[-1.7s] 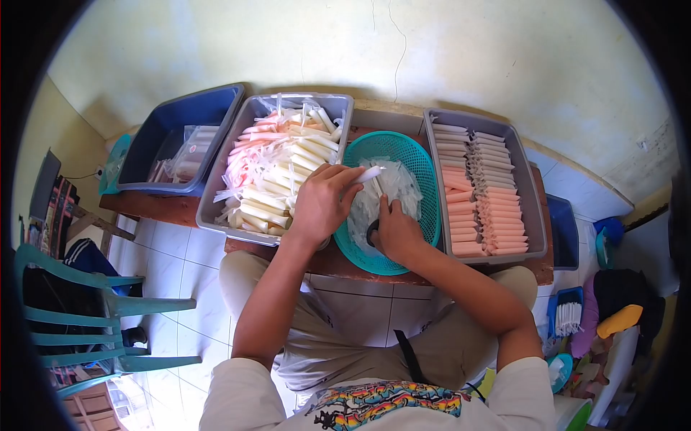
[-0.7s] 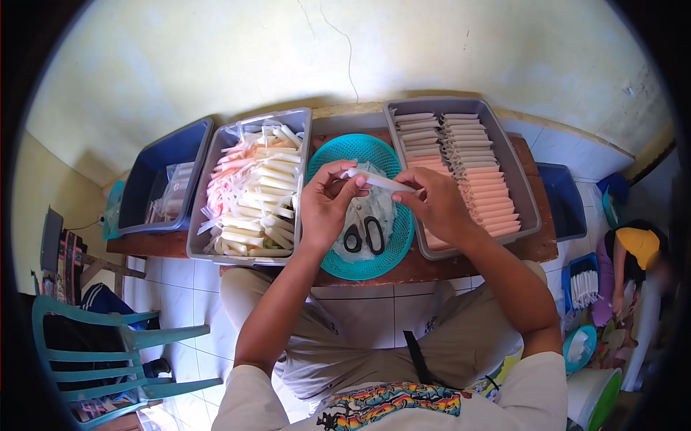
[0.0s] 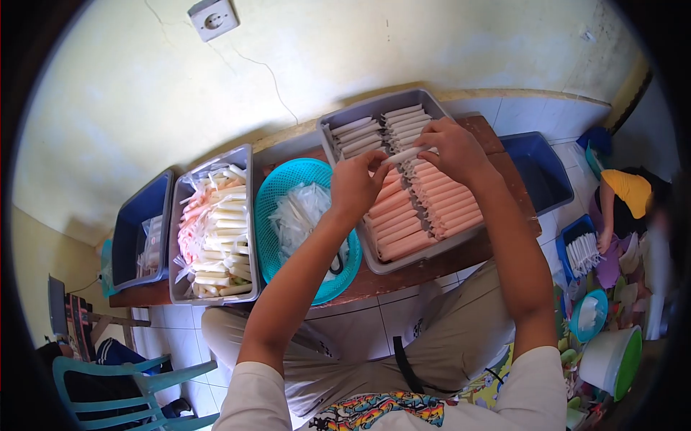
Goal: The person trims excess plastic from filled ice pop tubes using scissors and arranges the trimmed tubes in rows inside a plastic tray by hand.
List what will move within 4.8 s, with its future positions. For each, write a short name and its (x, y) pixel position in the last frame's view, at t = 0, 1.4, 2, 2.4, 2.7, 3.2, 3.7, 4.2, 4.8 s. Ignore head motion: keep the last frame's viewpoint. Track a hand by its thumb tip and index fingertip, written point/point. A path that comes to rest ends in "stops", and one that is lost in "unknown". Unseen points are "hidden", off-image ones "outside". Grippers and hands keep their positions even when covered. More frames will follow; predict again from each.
white ice pop tube: (407, 155) (417, 143) (414, 141) (414, 145) (413, 143) (414, 143) hidden hidden hidden
left hand: (391, 164)/(383, 157) (405, 155)/(406, 144) (404, 152)/(403, 143) (402, 154)/(405, 144) (397, 150)/(399, 140) (389, 158)/(402, 138) (385, 151)/(394, 139) (363, 143)/(364, 132) (362, 152)/(362, 138)
right hand: (422, 155)/(420, 143) (435, 132)/(434, 136) (424, 141)/(425, 133) (420, 146)/(423, 135) (422, 145)/(424, 135) (423, 144)/(424, 135) (420, 145)/(421, 134) (386, 138)/(383, 136) (382, 143)/(380, 140)

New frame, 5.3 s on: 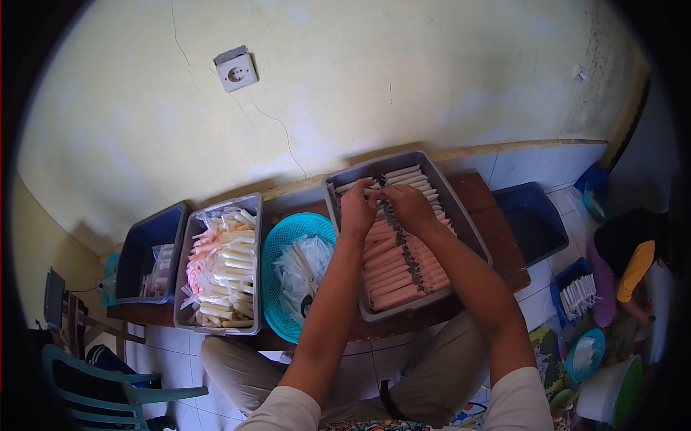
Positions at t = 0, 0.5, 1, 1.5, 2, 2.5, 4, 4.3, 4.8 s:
black-handled scissors: (313, 289) (313, 289) (313, 289) (313, 289) (313, 289) (313, 289) (316, 284) (311, 279) (292, 279)
white ice pop tube: (373, 192) (367, 205) (322, 229) (294, 259) (283, 264) (281, 265) (264, 257) (256, 255) (241, 252)
left hand: (375, 192)/(371, 183) (368, 192)/(361, 186) (327, 233)/(319, 220) (306, 264)/(296, 245) (288, 271)/(283, 250) (283, 273)/(279, 253) (267, 265)/(262, 251) (259, 263)/(253, 249) (244, 259)/(238, 248)
right hand: (388, 198)/(383, 193) (371, 214)/(373, 203) (339, 238)/(335, 223) (311, 240)/(309, 236) (304, 238)/(303, 241) (301, 240)/(302, 243) (314, 304)/(319, 268) (311, 303)/(315, 271) (286, 314)/(291, 265)

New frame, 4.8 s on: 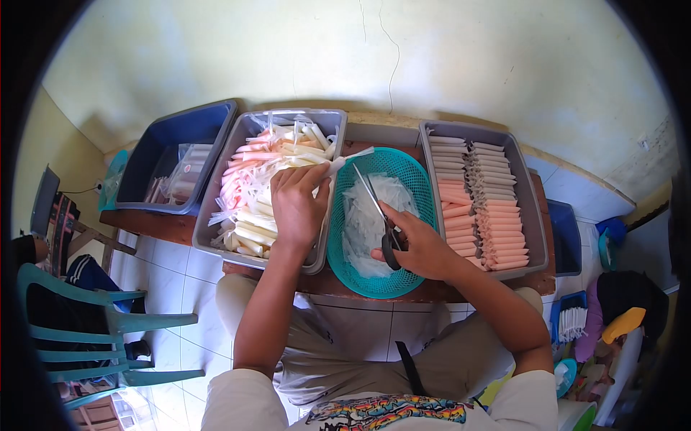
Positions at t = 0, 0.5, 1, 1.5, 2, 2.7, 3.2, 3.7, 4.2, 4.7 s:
black-handled scissors: (383, 219) (389, 214) (389, 213) (389, 216) (388, 218) (389, 216) (389, 216) (390, 213) (380, 228) (376, 233)
white ice pop tube: (326, 171) (347, 182) (347, 186) (348, 187) (348, 187) (347, 187) (346, 186) (350, 183) stops
left hand: (325, 180)/(325, 165) (344, 188)/(347, 174) (348, 193)/(351, 177) stops
right hand: (371, 260)/(382, 203) (376, 248)/(385, 194) (376, 244)/(386, 193) (374, 244)/(386, 196) (373, 242)/(382, 202) (375, 241)/(384, 197) (376, 241)/(384, 198) (372, 239)/(391, 203) (374, 249)/(386, 210) (372, 250)/(382, 215)

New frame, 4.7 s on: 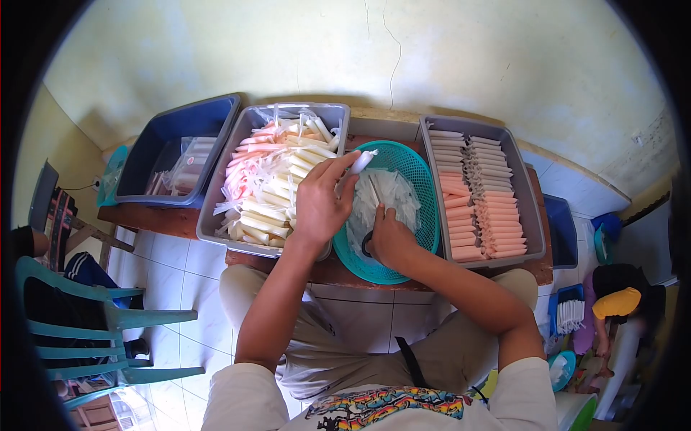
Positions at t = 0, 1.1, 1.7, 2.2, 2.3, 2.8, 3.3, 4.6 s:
white ice pop tube: (357, 167) (435, 187) (496, 181) (500, 178) (498, 177) (495, 179) (492, 178) hidden
left hand: (352, 176)/(356, 152) (438, 194)/(438, 162) (485, 179)/(485, 168) (488, 178)/(490, 171) (484, 178)/(488, 171) (481, 186)/(486, 175) (479, 185)/(482, 173) (451, 165)/(451, 155)
right hand: (375, 240)/(385, 205) (438, 212)/(441, 200) (505, 188)/(508, 184) (514, 175)/(510, 178) (514, 175)/(509, 179) (508, 177)/(506, 176) (501, 182)/(506, 177) (471, 160)/(469, 149)

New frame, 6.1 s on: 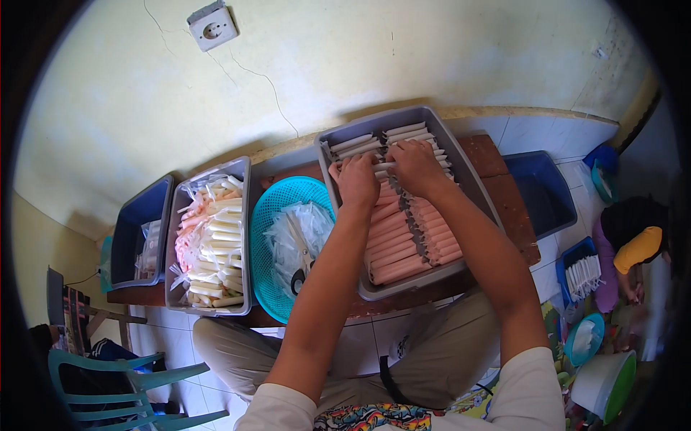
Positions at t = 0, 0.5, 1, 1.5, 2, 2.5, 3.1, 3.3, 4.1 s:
white ice pop tube: (378, 167) (414, 172) (370, 184) (292, 201) (274, 244) (270, 243) (266, 237) (262, 237) (248, 236)
left hand: (368, 171)/(374, 162) (405, 179)/(407, 159) (372, 182)/(365, 167) (300, 211)/(291, 194) (284, 251)/(279, 232) (277, 251)/(272, 227) (268, 249)/(261, 228) (263, 249)/(255, 229) (250, 245)/(241, 228)
right hand: (395, 166)/(392, 160) (427, 177)/(424, 167) (376, 207)/(378, 195) (321, 210)/(317, 184) (284, 235)/(284, 225) (291, 222)/(295, 219) (292, 210)/(293, 206) (290, 212)/(290, 207) (301, 279)/(309, 258)

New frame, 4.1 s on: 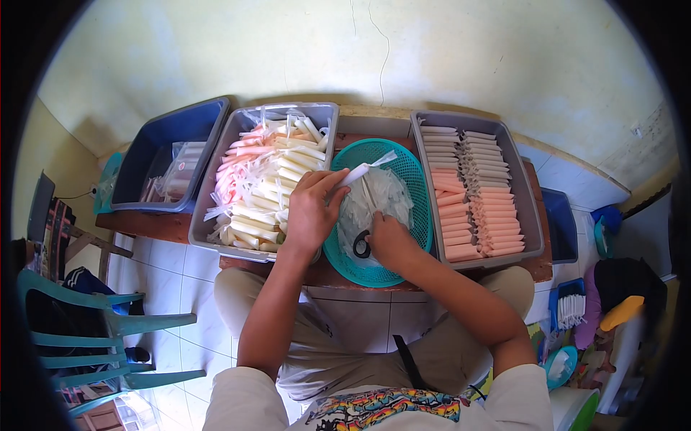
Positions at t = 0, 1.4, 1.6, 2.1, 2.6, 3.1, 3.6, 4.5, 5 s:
black-handled scissors: (371, 224) (378, 213) (379, 210) (381, 206) (384, 210) (381, 216) (380, 213) (373, 221) (371, 223)
white ice pop tube: (349, 179) (324, 167) (335, 172) (344, 182) (348, 184) (346, 185) (348, 183) (347, 178) (345, 176)
left hand: (347, 189)/(346, 168) (320, 181)/(318, 163) (331, 185)/(330, 166) (338, 194)/(341, 175) (342, 196)/(345, 177) (338, 197)/(342, 179) (340, 194)/(343, 175) (340, 190)/(342, 169) (347, 189)/(342, 159)
right hand: (366, 240)/(378, 222) (370, 257)/(379, 197) (366, 255)/(377, 193) (364, 248)/(381, 191) (366, 249)/(384, 195) (365, 254)/(382, 201) (364, 245)/(383, 200) (367, 245)/(378, 206) (369, 245)/(378, 209)

